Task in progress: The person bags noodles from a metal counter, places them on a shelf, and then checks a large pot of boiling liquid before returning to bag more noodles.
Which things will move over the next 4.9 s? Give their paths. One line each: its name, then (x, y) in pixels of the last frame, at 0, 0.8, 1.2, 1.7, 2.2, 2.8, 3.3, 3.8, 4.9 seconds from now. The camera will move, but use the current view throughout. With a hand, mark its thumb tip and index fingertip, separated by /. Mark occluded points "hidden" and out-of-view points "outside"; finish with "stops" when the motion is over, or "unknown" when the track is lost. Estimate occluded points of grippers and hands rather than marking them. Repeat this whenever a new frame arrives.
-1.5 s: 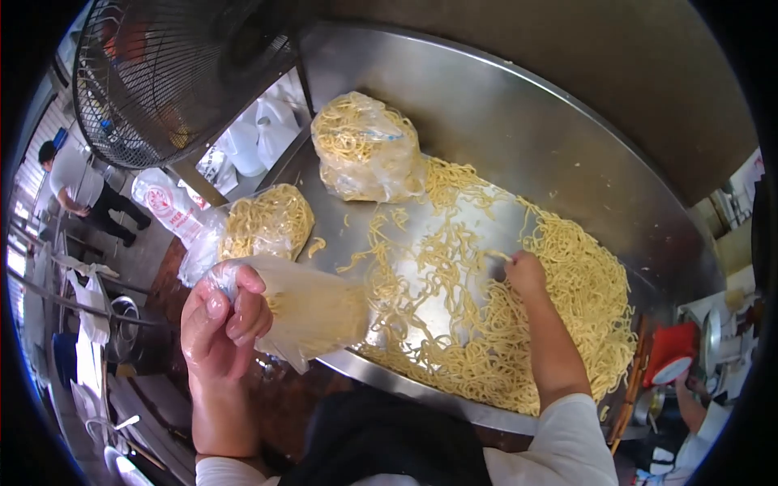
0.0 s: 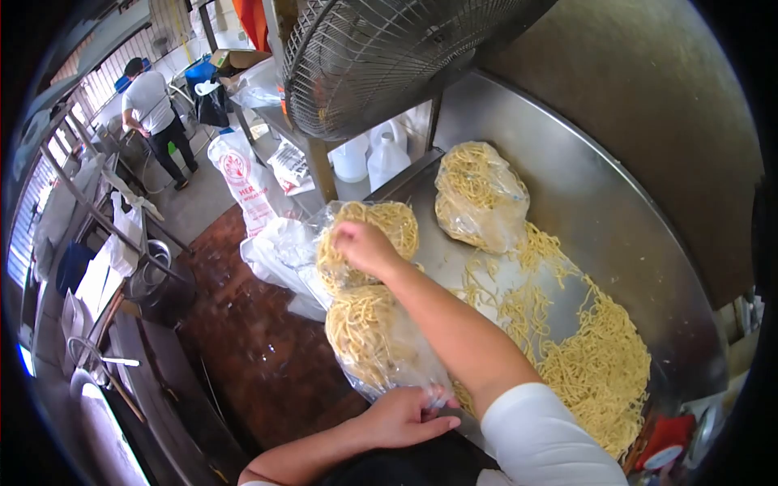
clear plastic bag of noodles: (379, 340) (392, 331) (397, 330) (479, 356) (528, 313) (502, 314) (494, 315) (496, 309) (477, 266)
left hand: (453, 422)/(449, 407) (429, 413)/(433, 401) (431, 410)/(437, 396) (453, 298)/(475, 279) (471, 193)/(510, 190) (478, 296)/(481, 285) (444, 293)/(450, 297) (452, 304)/(456, 287) (461, 187)/(459, 199)
right hand: (344, 237)/(339, 236) (419, 282)/(416, 277) (376, 260)/(375, 244) (503, 356)/(505, 346) (511, 384)/(513, 376) (507, 388)/(508, 380) (498, 389)/(500, 381) (516, 390)/(517, 382) (515, 400)/(517, 393)

